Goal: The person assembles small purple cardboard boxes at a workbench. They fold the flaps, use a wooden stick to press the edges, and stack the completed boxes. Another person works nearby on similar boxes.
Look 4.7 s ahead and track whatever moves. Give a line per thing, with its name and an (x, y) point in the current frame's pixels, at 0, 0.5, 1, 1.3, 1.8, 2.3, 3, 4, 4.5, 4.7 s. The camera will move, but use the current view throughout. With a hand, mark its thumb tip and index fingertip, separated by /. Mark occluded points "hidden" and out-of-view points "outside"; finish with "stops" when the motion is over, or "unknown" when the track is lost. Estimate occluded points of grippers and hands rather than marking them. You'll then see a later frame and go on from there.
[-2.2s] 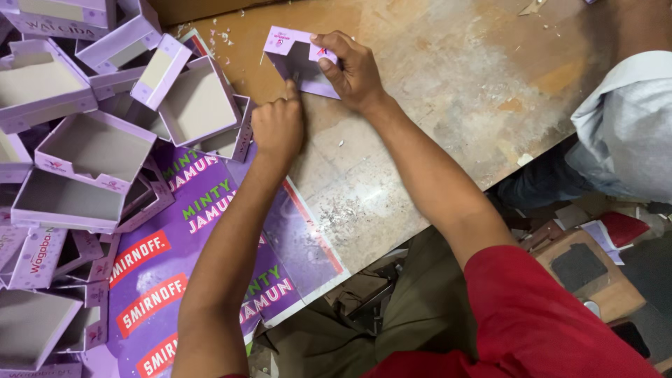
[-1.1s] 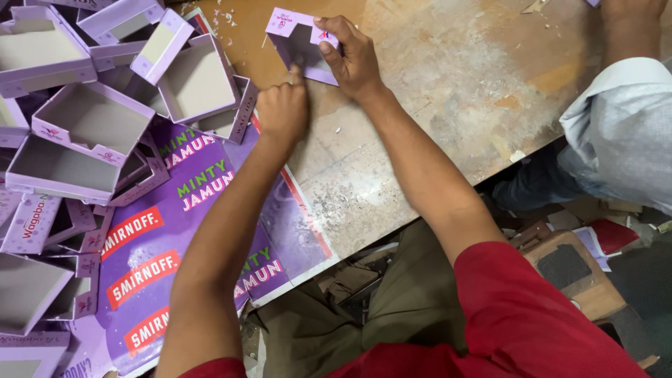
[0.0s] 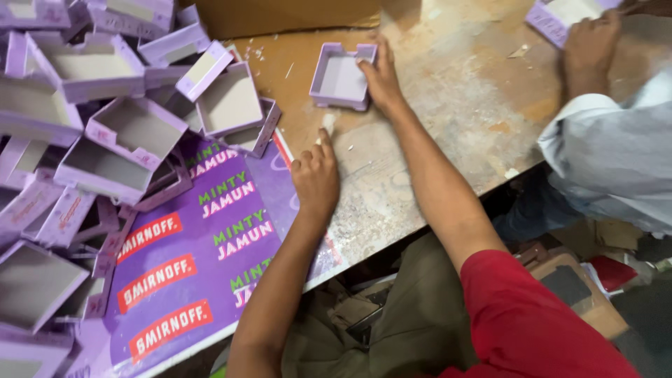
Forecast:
wooden stick: (327, 126) (302, 125) (281, 130) (283, 122) (297, 74) (380, 134) (311, 122) (334, 136) (317, 123) (365, 170)
small purple cardboard box: (343, 76) (329, 85) (342, 135) (326, 133) (342, 129) (343, 123) (356, 133) (354, 126) stops
left hand: (321, 157)/(318, 129) (302, 152)/(295, 131) (288, 141)/(278, 131) (288, 133)/(288, 137) (294, 88)/(289, 65) (368, 144)/(371, 128) (307, 131)/(306, 117) (325, 146)/(327, 127) (312, 131)/(313, 114) (352, 182)/(356, 158)
right hand: (360, 61)/(373, 34) (337, 121)/(337, 108) (358, 129)/(351, 129) (346, 141)/(339, 135) (365, 144)/(357, 134) (370, 145)/(358, 146) (349, 184)/(369, 113) (353, 163)/(386, 119) (355, 164)/(387, 120) (349, 162)/(387, 119)

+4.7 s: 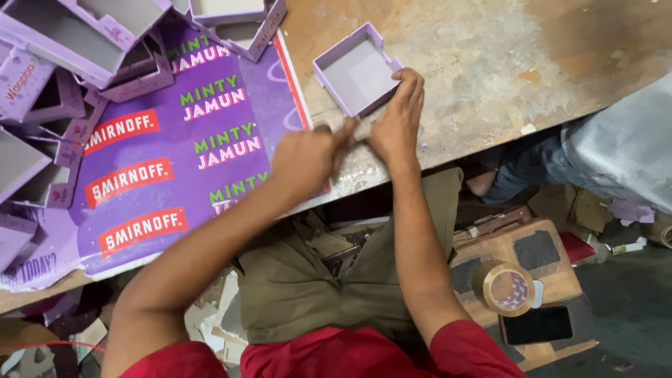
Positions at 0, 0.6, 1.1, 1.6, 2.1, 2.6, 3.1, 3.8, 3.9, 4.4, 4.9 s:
wooden stick: (358, 131) (345, 109) (352, 110) (283, 60) (280, 66) (285, 75) (355, 58) (302, 115) (308, 107) (321, 114) hidden
small purple cardboard box: (357, 71) (357, 74) (357, 74) (358, 72) (373, 65) (354, 81) (362, 110) (360, 89) (360, 89) (346, 90) (329, 105)
left hand: (340, 142)/(351, 115) (338, 121)/(340, 97) (342, 125)/(346, 96) (276, 81)/(276, 49) (276, 89)/(269, 61) (282, 89)/(276, 60) (348, 64)/(354, 39) (292, 122)/(291, 102) (294, 119)/(298, 97) (309, 133)/(314, 110) (313, 139)/(311, 111)
right hand: (342, 118)/(398, 75) (344, 118)/(394, 77) (344, 123)/(394, 79) (348, 118)/(393, 78) (378, 102)/(402, 81) (359, 105)/(363, 106) (375, 130)/(366, 113) (366, 122)/(396, 96) (394, 99)/(437, 82) (374, 106)/(386, 68) (345, 129)/(361, 84)

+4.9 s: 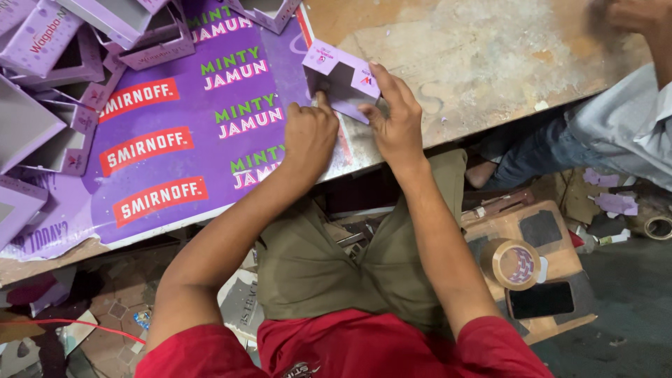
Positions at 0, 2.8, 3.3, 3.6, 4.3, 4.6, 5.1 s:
wooden stick: hidden (265, 145) (292, 142) (359, 45) hidden hidden (361, 86)
small purple cardboard box: hidden outside (391, 1) (390, 2) (395, 1) outside (398, 1)
left hand: (318, 120)/(317, 91) (272, 127)/(288, 121) (298, 128)/(301, 105) (340, 77)/(350, 41) (381, 69)/(392, 45) (351, 41)/(358, 12) (370, 70)/(382, 62)
right hand: (356, 106)/(373, 62) outside (424, 15)/outside (428, 24)/outside (421, 19)/outside (413, 27)/outside (427, 3)/outside

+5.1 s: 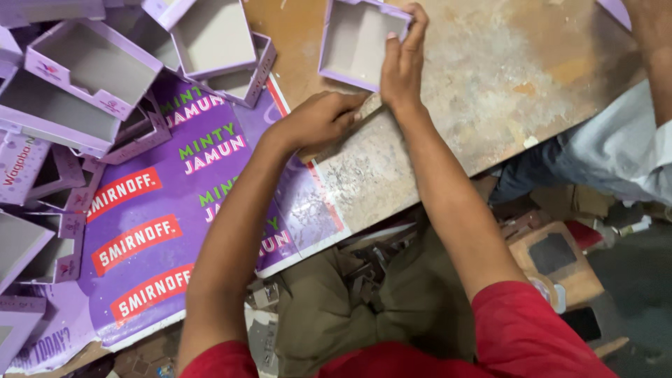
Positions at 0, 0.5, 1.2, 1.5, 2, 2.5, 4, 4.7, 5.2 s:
wooden stick: (341, 128) (303, 48) (254, 75) (354, 17) hidden hidden (358, 50) (353, 49) (297, 34)
small purple cardboard box: (363, 44) (355, 29) (337, 45) (343, 42) (349, 38) (348, 31) (347, 27) stops
left hand: (348, 112)/(358, 101) (302, 29)/(312, 28) (307, 17)/(312, 5) (328, 27)/(333, 13) (328, 18)/(334, 9) (319, 15)/outside (343, 69)/(348, 48) (346, 60)/(345, 41) (289, 52)/(286, 29)
right hand: (392, 37)/(410, 5) (346, 80)/(354, 65) (356, 42)/(343, 45) (358, 38)/(345, 44) (361, 49)/(352, 47) (369, 51)/(356, 42) (353, 72)/(378, 7) (352, 69)/(379, 11) (352, 70)/(378, 12)

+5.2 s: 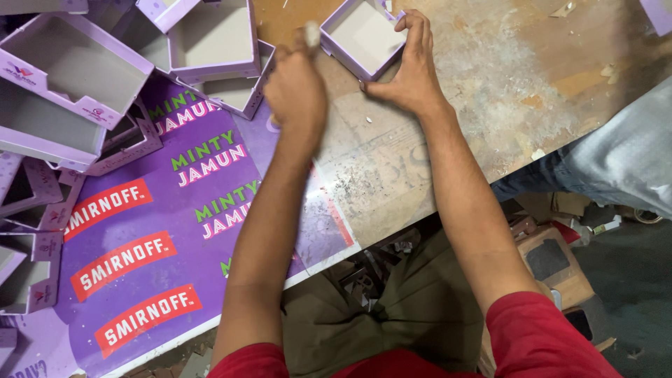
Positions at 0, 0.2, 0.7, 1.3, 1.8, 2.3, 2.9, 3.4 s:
wooden stick: (310, 40) (295, 49) (293, 35) (304, 34) (312, 33) (336, 23) (352, 24) (350, 37)
small purple cardboard box: (362, 36) (364, 31) outside hidden hidden hidden hidden hidden
left hand: (301, 59)/(298, 34) (289, 65)/(282, 35) (295, 49)/(283, 24) (326, 78)/(318, 59) (309, 61)/(297, 30) (339, 35)/(321, 30) (358, 28)/outside (343, 30)/(351, 25)
right hand: (366, 81)/(399, 24) (363, 78)/(402, 16) (346, 54)/(376, 5) outside (373, 11)/outside (351, 6)/outside outside/(363, 1) outside

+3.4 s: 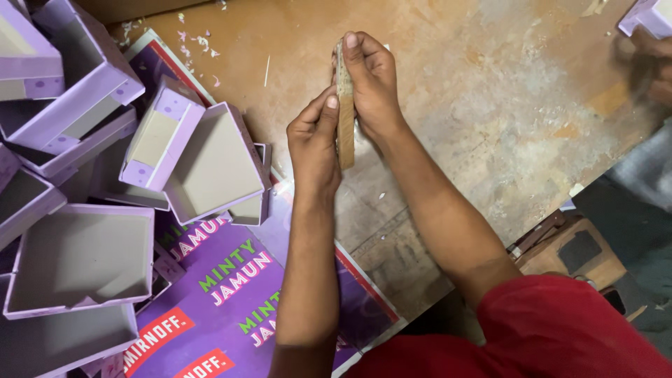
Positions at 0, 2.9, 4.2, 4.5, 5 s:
wooden stick: (345, 105) (290, 86) hidden (355, 95) (303, 103)
small purple cardboard box: (647, 16) (375, 24) (331, 47) (326, 52) (325, 61)
left hand: (334, 98)/(340, 83) (299, 97)/(277, 86) (357, 127)/(350, 93) (358, 108)/(345, 86) (311, 103)/(311, 103)
right hand: (352, 36)/(340, 56) (419, 7)/outside (354, 48)/(380, 17) (356, 48)/(370, 17) (362, 53)/(358, 24)

